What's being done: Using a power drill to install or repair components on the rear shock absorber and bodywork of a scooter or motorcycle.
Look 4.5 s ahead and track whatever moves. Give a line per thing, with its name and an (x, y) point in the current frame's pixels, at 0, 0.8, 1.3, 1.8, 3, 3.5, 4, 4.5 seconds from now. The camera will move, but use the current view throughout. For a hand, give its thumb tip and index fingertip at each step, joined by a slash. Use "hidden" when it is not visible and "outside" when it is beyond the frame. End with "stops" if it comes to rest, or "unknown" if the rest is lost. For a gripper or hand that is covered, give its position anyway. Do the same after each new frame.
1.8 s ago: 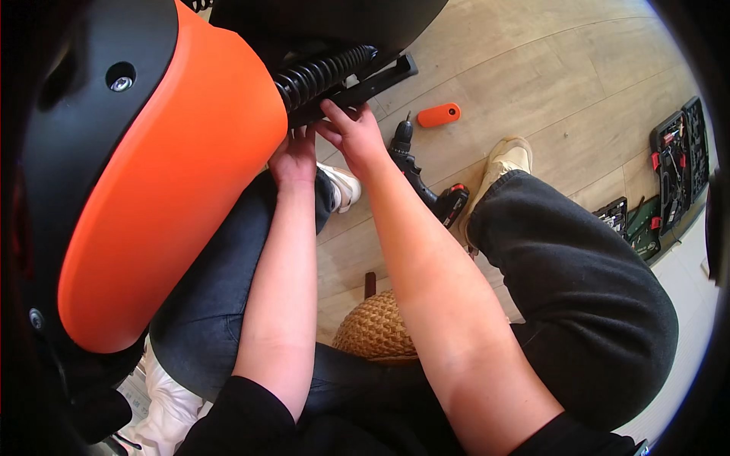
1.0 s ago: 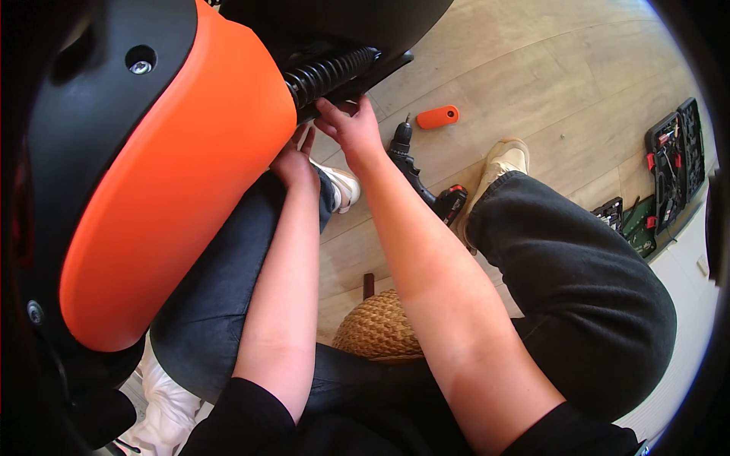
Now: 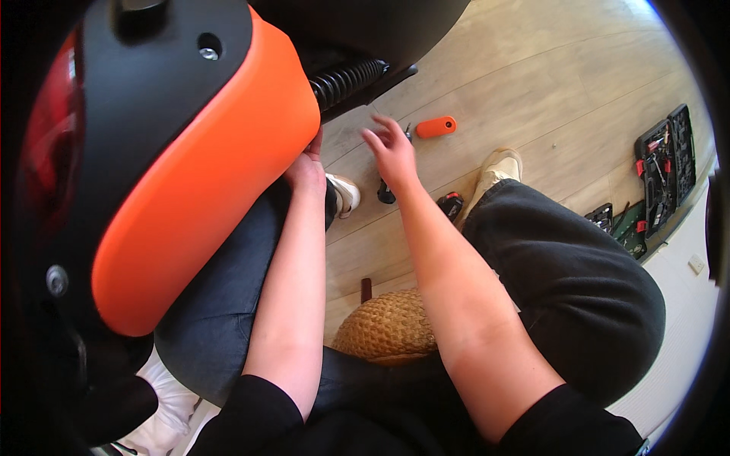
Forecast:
black cordless drill: (413, 185) (391, 197) (370, 199) (358, 200) (339, 190) stops
left hand: (290, 128)/(274, 122) (288, 127)/(276, 119) (286, 129)/(277, 124) (284, 131)/(278, 122) (271, 130)/(282, 120) stops
right hand: (365, 135)/(376, 125) (390, 218)/(400, 178) (381, 211)/(366, 171) (370, 211)/(353, 172) (351, 201)/(337, 168) stops

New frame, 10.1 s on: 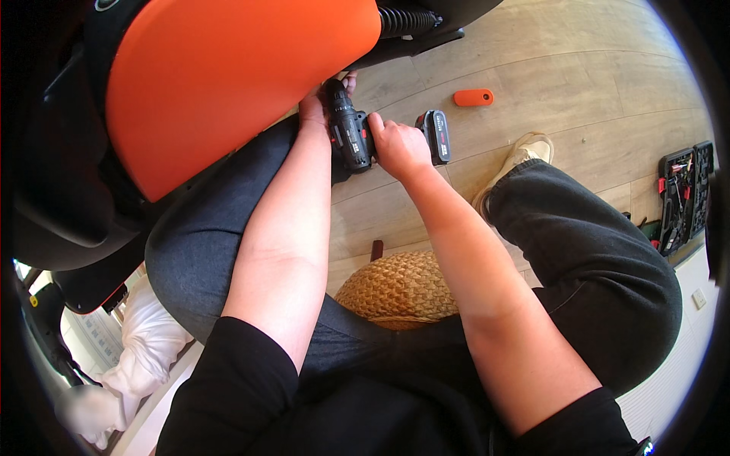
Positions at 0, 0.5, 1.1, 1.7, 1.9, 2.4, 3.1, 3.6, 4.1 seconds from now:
black cordless drill: (367, 133) (368, 134) (366, 133) (370, 128) (366, 131) (368, 133) (359, 136) (362, 136) (385, 168)
left hand: (313, 69)/(324, 64) (313, 69)/(327, 64) (315, 67)/(325, 62) (317, 68)/(321, 60) (315, 69)/(322, 61) (334, 188)/(319, 169) (184, 296)/(164, 261) (184, 294)/(164, 259) (189, 290)/(167, 257)
right hand: (380, 136)/(379, 126) (379, 135)/(378, 127) (379, 134)/(379, 127) (384, 131)/(380, 112) (378, 136)/(376, 117) (375, 132)/(380, 123) (365, 131)/(367, 126) (365, 133)/(367, 128) (392, 171)/(394, 160)

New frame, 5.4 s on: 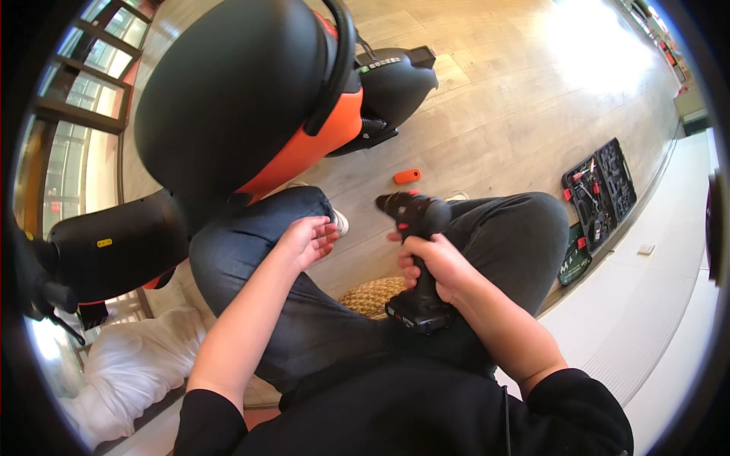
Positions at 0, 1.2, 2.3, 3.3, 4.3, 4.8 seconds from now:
black cordless drill: (420, 245) (554, 128) (512, 140) stops
left hand: (326, 214)/(332, 219) (326, 147)/(328, 147) (376, 181)/(378, 182) (346, 142)/(356, 144) (394, 273)/(378, 251) (381, 249)/(374, 225)
right hand: (404, 249)/(393, 238) (582, 162)/(556, 140) (504, 155)/(507, 155) (481, 198)/(492, 193) (458, 111)/(450, 111) (372, 157)/(373, 154)

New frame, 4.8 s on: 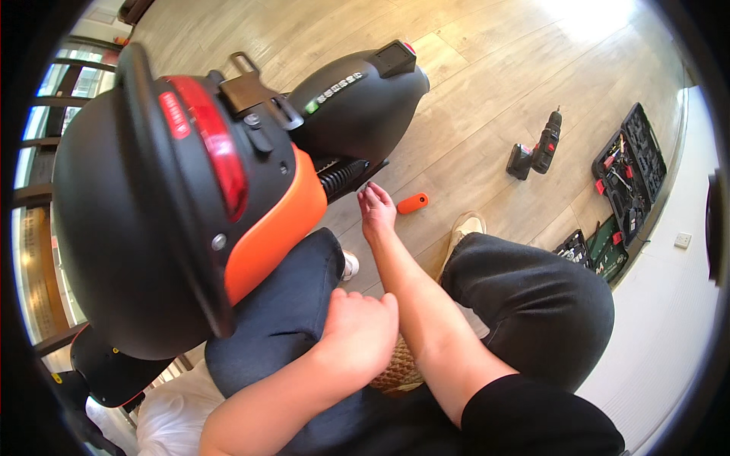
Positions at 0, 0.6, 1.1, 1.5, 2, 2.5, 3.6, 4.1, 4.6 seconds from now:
left hand: (386, 342)/(374, 315) (404, 322)/(383, 300) (398, 324)/(376, 304) (388, 323)/(370, 302) (389, 322)/(374, 304) stops
right hand: (368, 188)/(370, 183) (355, 184)/(354, 182) stops

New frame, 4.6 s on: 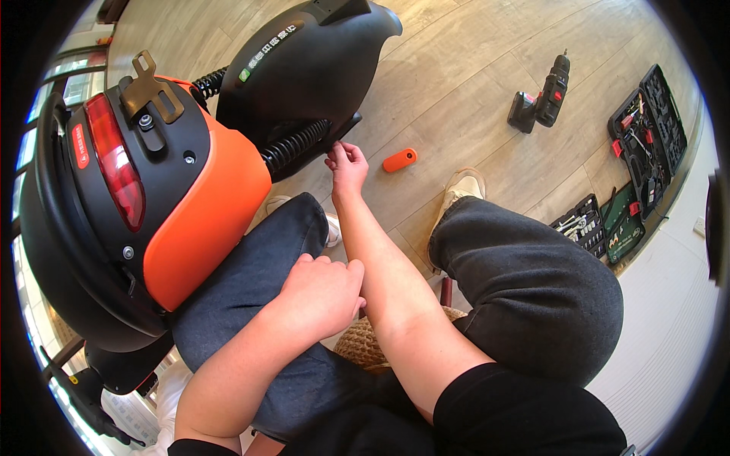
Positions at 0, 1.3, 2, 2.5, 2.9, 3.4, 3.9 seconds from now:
small orange plastic cap: (399, 160) (399, 160) (399, 160) (399, 160) (399, 160) (395, 161) (374, 164)
right hand: (337, 141)/(335, 142) (326, 164)/(322, 166) (334, 167)/(325, 171) (338, 168)/(329, 168) (394, 157)/(404, 169) (404, 154)/(417, 158) (382, 165)/(386, 159)

